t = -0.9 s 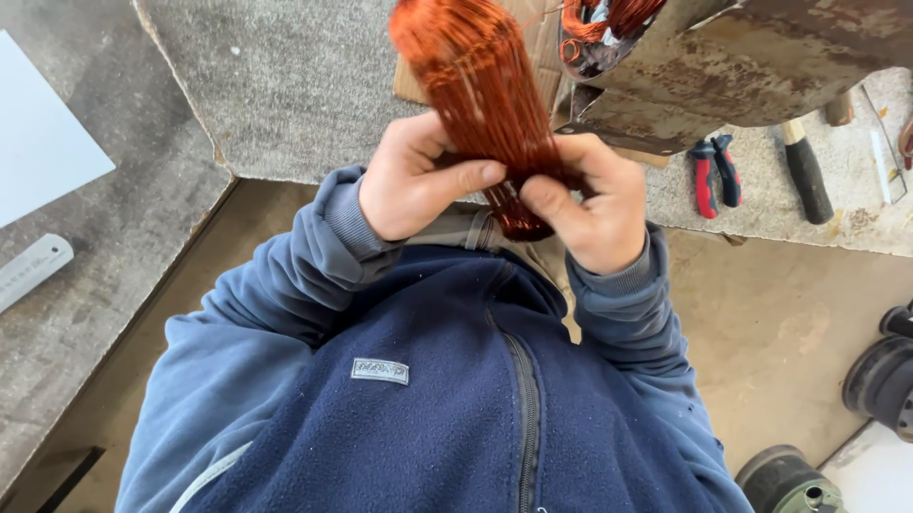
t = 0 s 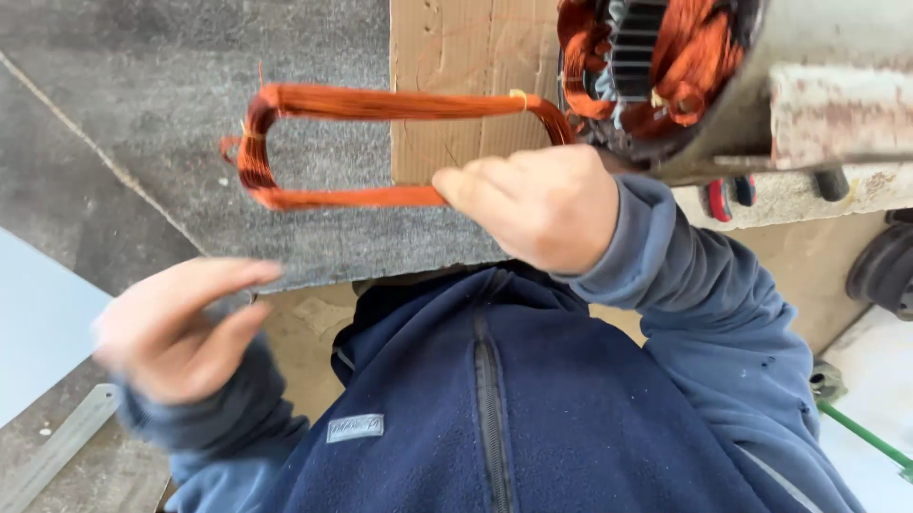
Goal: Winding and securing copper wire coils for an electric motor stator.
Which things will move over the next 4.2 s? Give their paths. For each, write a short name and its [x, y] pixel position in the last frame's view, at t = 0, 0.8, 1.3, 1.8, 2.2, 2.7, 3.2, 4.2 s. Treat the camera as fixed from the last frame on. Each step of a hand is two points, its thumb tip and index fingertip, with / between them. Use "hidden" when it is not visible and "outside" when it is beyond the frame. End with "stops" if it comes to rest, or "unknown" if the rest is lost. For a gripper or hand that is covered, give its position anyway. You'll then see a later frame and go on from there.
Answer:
copper wire coil: [402, 145] [440, 140] [393, 107] [404, 120] [368, 141] [264, 127] stops
rusty gray motor stator housing with windings: [749, 78] [749, 78] [737, 105] [731, 119] [730, 142] [713, 152] [689, 110] [657, 153]
left hand: [262, 293]/[251, 259] [362, 210]/[376, 192] [344, 146]/[344, 136] [354, 151]/[368, 139] [329, 161]/[338, 158] [432, 192]/[436, 154] unknown
right hand: [474, 197]/[446, 176] [748, 229]/[754, 204] unknown

